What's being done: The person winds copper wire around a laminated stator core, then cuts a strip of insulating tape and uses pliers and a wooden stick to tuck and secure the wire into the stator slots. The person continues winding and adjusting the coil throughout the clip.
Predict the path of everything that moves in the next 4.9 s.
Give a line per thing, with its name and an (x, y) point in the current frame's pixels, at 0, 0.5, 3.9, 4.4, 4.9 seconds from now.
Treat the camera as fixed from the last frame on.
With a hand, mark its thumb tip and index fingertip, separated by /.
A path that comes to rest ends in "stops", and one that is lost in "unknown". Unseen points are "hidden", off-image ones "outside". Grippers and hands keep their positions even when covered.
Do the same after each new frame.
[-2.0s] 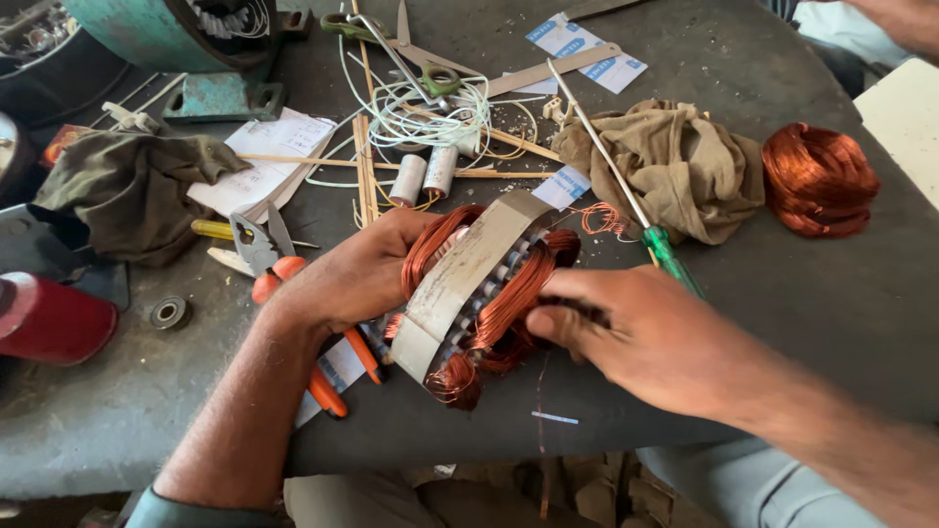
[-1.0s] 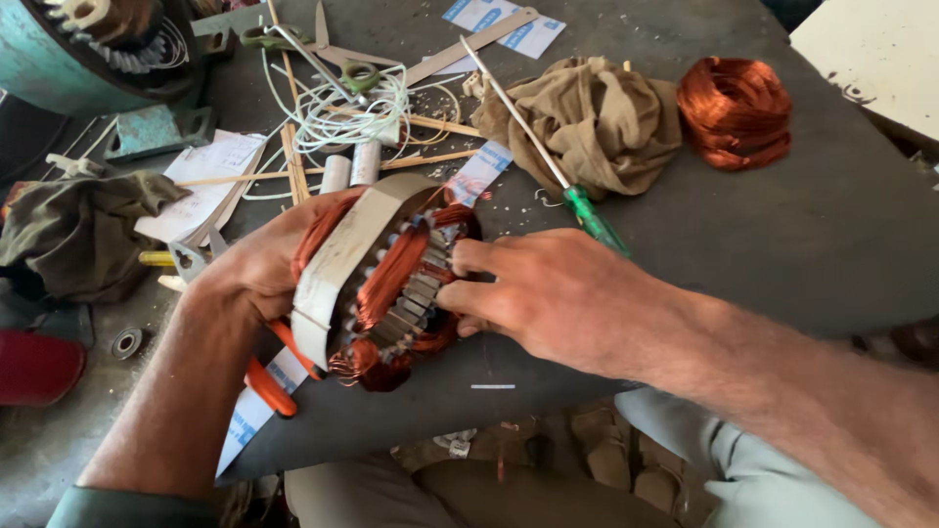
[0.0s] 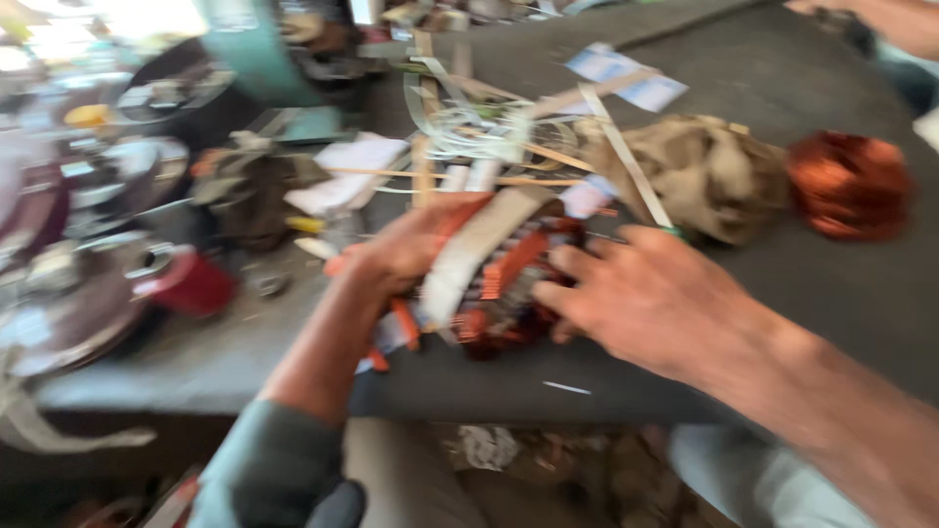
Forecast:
left hand: (483, 256)/(501, 200) (486, 255)/(499, 226) outside outside outside
right hand: (583, 325)/(558, 292) (563, 311)/(553, 278) unknown

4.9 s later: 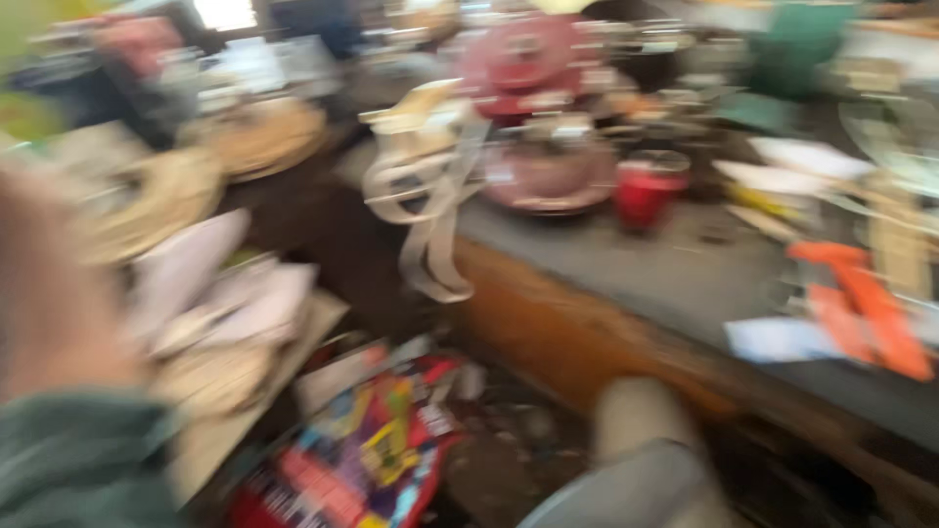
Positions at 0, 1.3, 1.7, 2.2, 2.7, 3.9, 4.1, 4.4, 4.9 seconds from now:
stator core with copper windings: hidden (863, 291) (863, 291) (863, 291) (863, 291) (865, 291) (869, 289) (882, 294) (877, 290)
left hand: (39, 151)/(18, 153) outside (804, 351)/(812, 316) (808, 447)/(809, 411) (791, 326)/(772, 307) (862, 282)/(871, 263) (867, 281)/(879, 263) stops
right hand: (870, 348)/(906, 327) outside outside outside outside outside outside outside outside

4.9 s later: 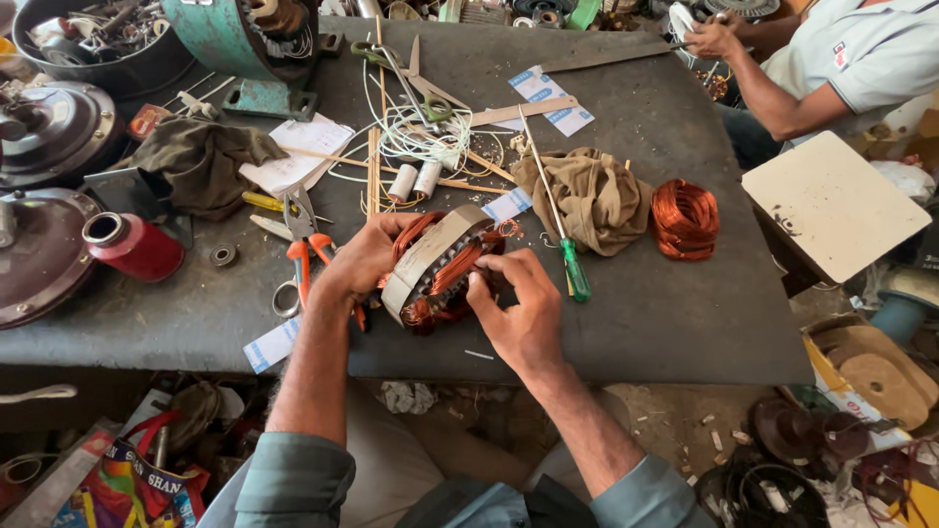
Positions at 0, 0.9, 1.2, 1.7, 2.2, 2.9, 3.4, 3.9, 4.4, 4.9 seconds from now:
left hand: (436, 252)/(449, 230) (438, 252)/(450, 232) (437, 252)/(448, 232) (430, 263)/(447, 235) (432, 262)/(445, 239) (433, 263)/(447, 236) (437, 251)/(450, 227) (440, 251)/(449, 225) (438, 239)/(433, 224) (434, 238)/(437, 215)
right hand: (477, 276)/(483, 262) (480, 279)/(486, 265) (465, 290)/(486, 271) (480, 274)/(482, 252) (476, 285)/(483, 270) (521, 261)/(527, 255) (561, 255)/(571, 237) (468, 280)/(522, 190) (475, 274)/(491, 203) (474, 275)/(485, 204)

